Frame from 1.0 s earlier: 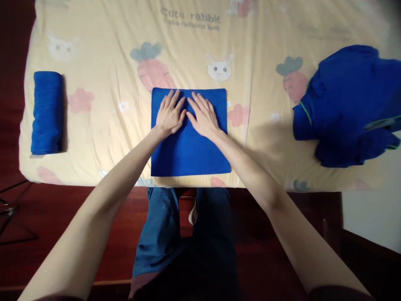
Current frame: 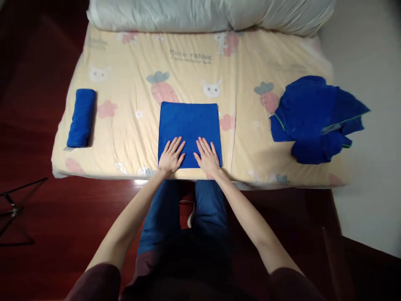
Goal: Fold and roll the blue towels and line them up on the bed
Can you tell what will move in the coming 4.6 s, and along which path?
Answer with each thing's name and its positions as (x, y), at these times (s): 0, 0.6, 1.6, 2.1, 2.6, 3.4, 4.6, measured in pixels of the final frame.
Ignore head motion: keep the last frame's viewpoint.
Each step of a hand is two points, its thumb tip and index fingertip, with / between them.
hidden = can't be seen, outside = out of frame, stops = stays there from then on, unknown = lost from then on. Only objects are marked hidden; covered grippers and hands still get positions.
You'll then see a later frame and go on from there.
blue towel: (189, 134) (189, 134) (189, 134) (189, 134) (186, 138) (188, 140) (186, 142)
left hand: (185, 153)/(185, 140) (166, 210)/(166, 199) (159, 171)/(158, 164) (166, 164)/(164, 162) (162, 172)/(160, 167) (155, 174)/(161, 167) (158, 176)/(158, 168)
right hand: (197, 151)/(198, 138) (205, 214)/(199, 211) (219, 196)/(218, 183) (215, 172)/(219, 164) (216, 169)/(212, 168) (214, 177)/(207, 171) (216, 171)/(215, 168)

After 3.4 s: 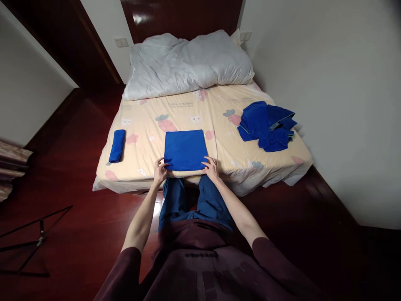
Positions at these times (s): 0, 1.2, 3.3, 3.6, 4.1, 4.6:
right hand: (206, 168)/(200, 164) (206, 163)/(206, 162) (206, 160)/(208, 164) (206, 161)/(207, 163) (206, 161)/(207, 163) (206, 161)/(208, 160)

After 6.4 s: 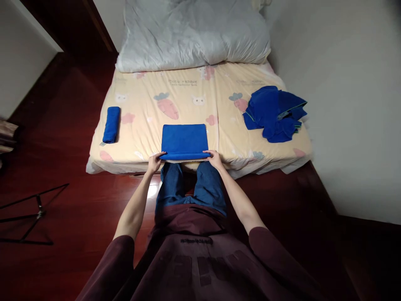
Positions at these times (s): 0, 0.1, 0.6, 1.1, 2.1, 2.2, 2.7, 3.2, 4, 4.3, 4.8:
left hand: (160, 158)/(166, 152) (161, 156)/(165, 152) (163, 153)/(162, 157) (163, 152)/(162, 152) (164, 153)/(161, 151) (163, 153)/(161, 151) (170, 159)/(171, 148) (165, 157)/(171, 149) (164, 156)/(164, 156) stops
right hand: (209, 157)/(203, 151) (208, 156)/(203, 151) (206, 149)/(210, 155) (206, 149)/(207, 152) (207, 150)/(208, 152) (206, 150)/(208, 152) (203, 156)/(198, 150) (205, 156)/(199, 148) (207, 153)/(208, 155) (207, 152)/(209, 155) (207, 149)/(212, 156)

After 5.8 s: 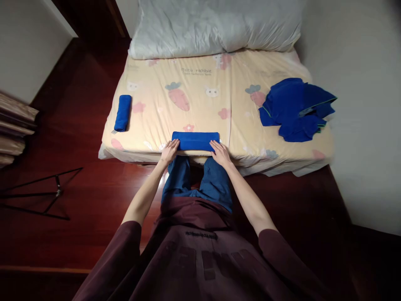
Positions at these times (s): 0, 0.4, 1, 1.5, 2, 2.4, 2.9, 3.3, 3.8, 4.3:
blue towel: (195, 141) (196, 145) (196, 144) (196, 142) (196, 142) (197, 141) (196, 141) (195, 142) (197, 140) (187, 129)
left hand: (174, 151)/(180, 141) (173, 152)/(180, 145) (172, 148)/(174, 142) (172, 140)/(171, 136) (174, 141)/(174, 133) (181, 147)/(180, 136) (198, 152)/(197, 149) (194, 143)/(191, 146) (190, 133)/(186, 136) (188, 122)/(182, 123)
right hand: (213, 152)/(208, 143) (218, 154)/(211, 146) (217, 147)/(216, 145) (217, 141)/(217, 145) (218, 141)/(219, 137) (208, 148)/(207, 138) (201, 141)/(198, 137) (200, 145)/(198, 137) (202, 143)/(200, 136) (194, 141)/(195, 134)

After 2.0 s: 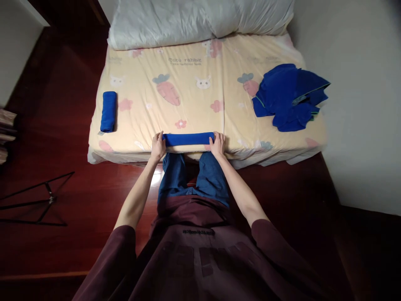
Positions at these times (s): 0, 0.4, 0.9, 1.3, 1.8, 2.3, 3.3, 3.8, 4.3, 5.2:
blue towel: (189, 139) (189, 138) (188, 138) (187, 139) (189, 137) (179, 126) (91, 100) (106, 105) (115, 110) (116, 101)
left hand: (165, 139)/(165, 131) (173, 145)/(171, 133) (191, 150)/(191, 146) (187, 140)/(184, 143) (181, 130)/(178, 134) (177, 119)/(172, 120) (94, 96)/(81, 94) (107, 104)/(97, 104) unknown
right hand: (211, 136)/(212, 132) (201, 144)/(200, 134) (194, 138)/(190, 134) (193, 141)/(191, 133) (195, 139)/(192, 133) (186, 138)/(187, 131) (90, 118)/(100, 113) (106, 126)/(112, 114) (114, 127)/(119, 120) (118, 123)/(121, 113)

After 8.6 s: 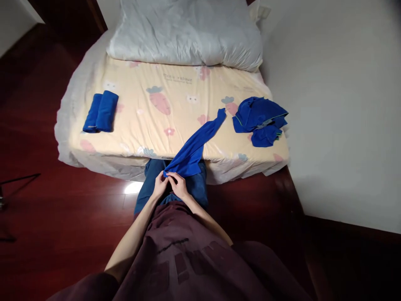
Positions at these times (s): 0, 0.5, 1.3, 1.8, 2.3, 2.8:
blue towel: (194, 149) (189, 149) (185, 162) (178, 165) (180, 164) (179, 181)
left hand: (171, 176)/(168, 175) (164, 174)/(163, 172) (154, 174)/(147, 167) (159, 187)/(162, 184) (163, 189)/(163, 185) (156, 228)/(170, 224)
right hand: (170, 178)/(166, 176) (190, 166)/(195, 162) (178, 177)/(180, 173) (163, 186)/(167, 182) (165, 184)/(170, 181) (191, 174)/(191, 173)

